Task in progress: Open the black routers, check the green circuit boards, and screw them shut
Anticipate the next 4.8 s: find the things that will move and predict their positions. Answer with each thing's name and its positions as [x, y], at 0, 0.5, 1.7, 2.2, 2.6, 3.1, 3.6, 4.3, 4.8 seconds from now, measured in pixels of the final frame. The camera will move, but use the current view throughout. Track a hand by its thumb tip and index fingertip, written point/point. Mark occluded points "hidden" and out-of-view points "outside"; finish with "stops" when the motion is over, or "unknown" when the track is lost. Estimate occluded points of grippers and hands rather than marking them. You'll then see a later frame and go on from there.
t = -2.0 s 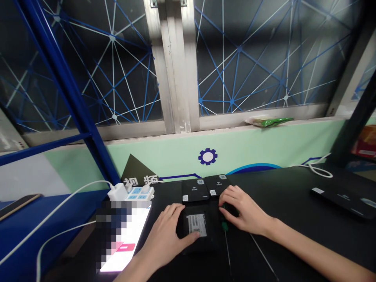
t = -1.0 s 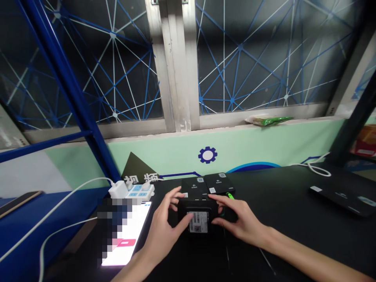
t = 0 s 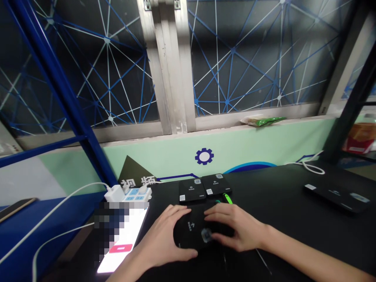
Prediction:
black router: [194, 230] [186, 234] [165, 220] [164, 207] [165, 200] [164, 196] stops
black router: [192, 190] [192, 190] [192, 190] [192, 190] [192, 190] [192, 190] [195, 200] [198, 219] [198, 229]
left hand: [191, 254]/[193, 212] [190, 236]/[179, 208] [189, 224]/[174, 200] [188, 212]/[174, 192] [189, 207]/[176, 187] [192, 209]/[183, 184] [202, 236]/[196, 204] [190, 216]/[192, 205] [189, 224]/[195, 210]
right hand: [215, 239]/[203, 223] [215, 217]/[212, 217] [216, 217]/[213, 220] [217, 217]/[216, 222] [217, 218]/[216, 222] [218, 217]/[217, 222] [222, 215]/[222, 219] [227, 218]/[221, 218] [227, 217]/[224, 221]

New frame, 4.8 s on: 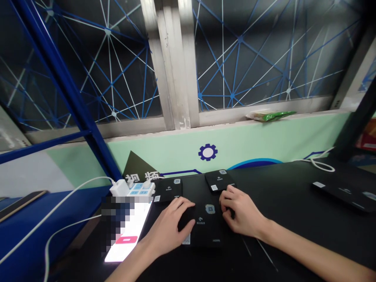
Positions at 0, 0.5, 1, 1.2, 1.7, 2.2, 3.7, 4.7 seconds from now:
black router: [201, 223] [202, 225] [201, 225] [202, 220] [202, 217] [200, 226] [201, 235] [201, 235]
lime green and black screwdriver: hidden hidden hidden hidden hidden hidden [242, 214] [226, 203]
left hand: [193, 219]/[198, 206] [181, 207]/[179, 218] [177, 208]/[175, 221] [176, 208]/[175, 220] [179, 206]/[178, 220] [191, 219]/[189, 223] [192, 226]/[188, 216] [193, 222]/[188, 217]
right hand: [230, 212]/[228, 217] [214, 234]/[203, 203] [215, 238]/[204, 202] [214, 232]/[206, 193] [218, 222]/[209, 200] [229, 235]/[213, 238] [235, 208]/[249, 216] [226, 198]/[224, 205]

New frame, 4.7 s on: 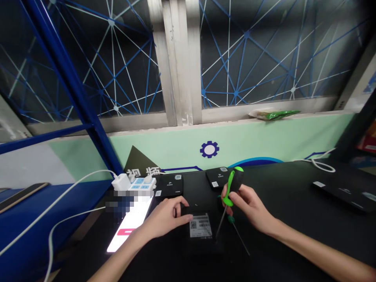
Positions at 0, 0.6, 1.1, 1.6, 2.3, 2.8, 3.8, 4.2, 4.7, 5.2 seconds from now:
black router: [201, 230] [201, 229] [203, 237] [205, 239] [206, 235] stops
lime green and black screwdriver: [228, 199] [218, 219] [224, 207] [219, 201] [218, 195] [215, 195] [218, 196] [216, 194] [233, 185] [224, 196]
left hand: [194, 217]/[189, 212] [194, 217]/[188, 212] [195, 223]/[180, 226] [198, 234]/[194, 216] [199, 230]/[193, 213] [200, 230]/[193, 214] [200, 231]/[193, 214] [201, 230]/[193, 213] [198, 228]/[181, 224] [201, 235]/[190, 213]
right hand: [229, 194]/[226, 201] [215, 234]/[212, 235] [220, 218]/[216, 222] [216, 213]/[210, 212] [213, 207]/[211, 209] [212, 208]/[214, 211] [208, 209]/[215, 209] [209, 206]/[213, 209] [218, 197]/[222, 201] [213, 209]/[219, 213]

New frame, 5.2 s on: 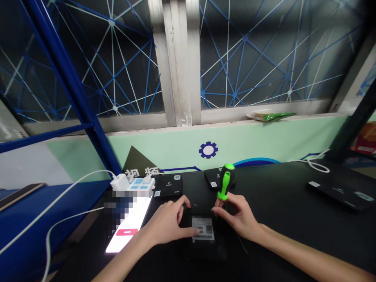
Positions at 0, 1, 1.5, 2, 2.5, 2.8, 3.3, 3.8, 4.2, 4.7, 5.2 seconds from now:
right hand: [212, 207]/[217, 211] [209, 210]/[214, 212] [209, 210]/[215, 213] [210, 209]/[216, 212] [209, 208]/[213, 210] [215, 207]/[209, 207] [215, 207]/[209, 208] [215, 205]/[208, 205] [214, 205]/[210, 204] [214, 206]/[208, 202] [216, 200]/[214, 197]

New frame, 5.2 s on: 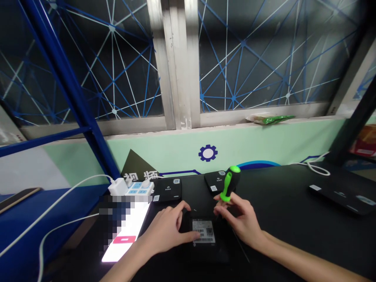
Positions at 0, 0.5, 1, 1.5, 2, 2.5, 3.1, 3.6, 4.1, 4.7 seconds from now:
lime green and black screwdriver: [226, 196] [238, 189] [240, 210] [240, 215] stops
dark green and black screwdriver: hidden [229, 222] [229, 222] [229, 222] [228, 217] [228, 218] [233, 194] [209, 181] stops
left hand: [200, 236]/[190, 214] [198, 233]/[184, 222] [194, 220]/[195, 214] [197, 230]/[202, 213] [198, 243]/[201, 213] [198, 278]/[198, 211] [199, 279]/[197, 212] [200, 277]/[197, 212] stops
right hand: [216, 206]/[214, 203] [229, 182]/[234, 186] [231, 199]/[243, 202] [231, 203]/[242, 205] [221, 206]/[220, 200] [220, 210]/[214, 200] [231, 173]/[230, 176] [204, 160]/[210, 170] [207, 159]/[215, 169] [201, 159]/[206, 169]

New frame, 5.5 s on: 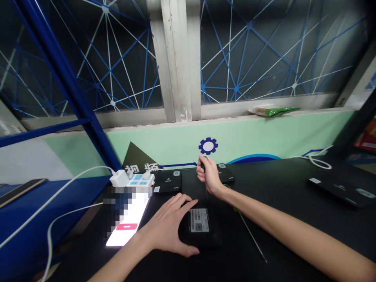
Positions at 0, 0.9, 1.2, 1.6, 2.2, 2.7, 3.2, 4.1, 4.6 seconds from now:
dark green and black screwdriver: [206, 177] [206, 179] [207, 180] [206, 179] [204, 182] [206, 175] [219, 193] [223, 211] [223, 211]
left hand: [194, 259]/[198, 202] [195, 259]/[199, 203] [192, 261]/[201, 204] [194, 262]/[202, 205] [197, 266]/[202, 208] [200, 264]/[201, 206] [197, 260]/[198, 203] [179, 211]/[186, 204] [177, 217]/[180, 211]
right hand: [198, 154]/[201, 164] [204, 157]/[204, 165] [204, 163]/[204, 167] [200, 158]/[202, 166] [197, 159]/[200, 169] [202, 151]/[201, 162] [197, 184]/[212, 182] [203, 198]/[207, 191] [210, 247]/[199, 217]

